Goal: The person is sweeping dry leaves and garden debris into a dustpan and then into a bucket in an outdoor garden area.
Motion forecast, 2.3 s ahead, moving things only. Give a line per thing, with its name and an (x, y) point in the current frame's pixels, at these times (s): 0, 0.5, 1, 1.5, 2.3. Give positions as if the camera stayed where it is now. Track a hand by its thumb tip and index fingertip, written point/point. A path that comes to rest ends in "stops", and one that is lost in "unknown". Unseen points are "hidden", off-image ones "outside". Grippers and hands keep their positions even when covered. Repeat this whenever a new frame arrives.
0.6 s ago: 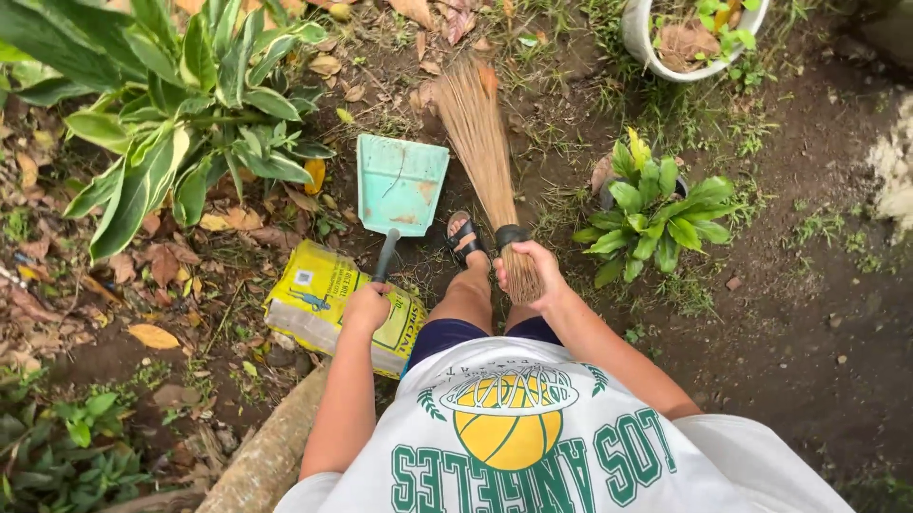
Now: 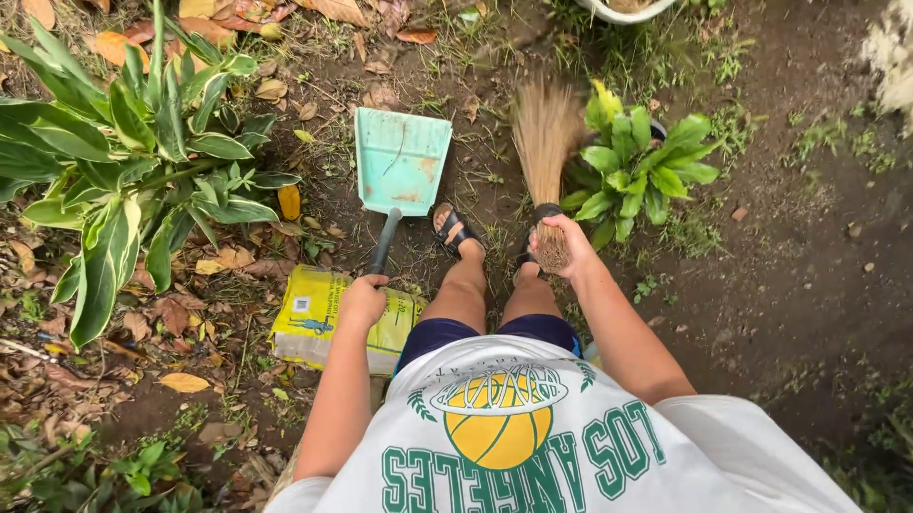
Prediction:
mint green dustpan: (401, 167) (397, 173) (369, 145) (349, 96) (299, 58)
brown stick broom: (545, 164) (525, 181) (481, 64) (398, 32) (405, 8)
clump of dry brown leaves: (338, 10) (338, 10) (338, 10) (338, 10) outside
left hand: (378, 294)/(386, 278) (374, 293)/(381, 280) (361, 263)/(364, 255) (359, 177)/(354, 188) (304, 97)/(297, 109)
right hand: (550, 219)/(539, 227) (512, 226)/(505, 234) (516, 175)/(514, 150) (504, 82)/(489, 84) (503, 8)/(479, 16)

